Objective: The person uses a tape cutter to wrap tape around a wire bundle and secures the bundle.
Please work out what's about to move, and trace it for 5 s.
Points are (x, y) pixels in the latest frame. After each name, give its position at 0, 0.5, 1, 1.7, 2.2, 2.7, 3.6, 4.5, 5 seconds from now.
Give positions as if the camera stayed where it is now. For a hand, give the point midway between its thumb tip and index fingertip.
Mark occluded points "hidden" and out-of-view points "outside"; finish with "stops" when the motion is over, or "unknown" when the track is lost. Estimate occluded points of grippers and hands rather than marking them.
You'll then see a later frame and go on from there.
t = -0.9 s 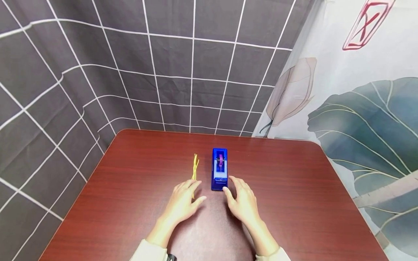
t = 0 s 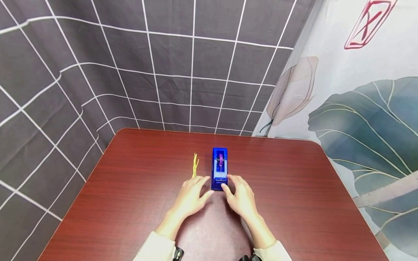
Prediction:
strip of translucent pink tape: (221, 167) (221, 167) (221, 167) (221, 167) (221, 167) (221, 171) (221, 177) (222, 181) (222, 184)
right hand: (227, 181) (227, 180) (226, 179) (224, 178) (224, 178) (223, 177) (223, 183) (223, 191) (223, 194)

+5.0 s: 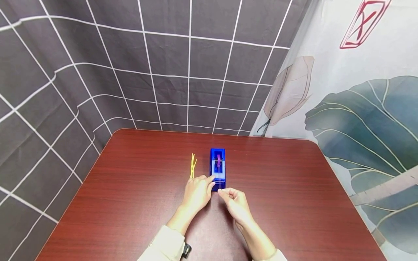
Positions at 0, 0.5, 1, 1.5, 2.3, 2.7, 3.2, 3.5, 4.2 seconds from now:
left hand: (216, 181) (217, 181) (217, 180) (217, 180) (217, 180) (215, 182) (203, 178) (198, 179) (194, 189)
right hand: (221, 194) (220, 198) (220, 201) (221, 203) (220, 209) stops

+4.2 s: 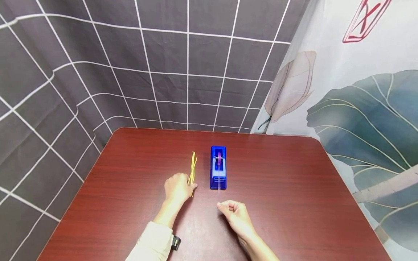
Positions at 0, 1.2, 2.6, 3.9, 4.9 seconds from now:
yellow wire bundle: (192, 174) (196, 176) (191, 178) (183, 179) (181, 183)
left hand: (194, 187) (190, 189) (184, 188) (174, 191) (171, 194)

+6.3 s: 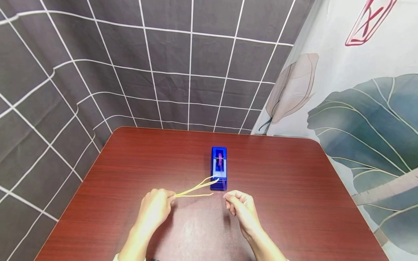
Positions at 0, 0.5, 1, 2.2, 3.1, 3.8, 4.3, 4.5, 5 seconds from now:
yellow wire bundle: (189, 191) (194, 193) (202, 195) (216, 191) (225, 190) (228, 190) stops
left hand: (177, 199) (182, 199) (191, 200) (201, 198) (210, 196) (215, 194) (215, 193) (213, 195) (213, 191)
right hand: (227, 199) (228, 199) (226, 199) (223, 199) (219, 199) (218, 199) stops

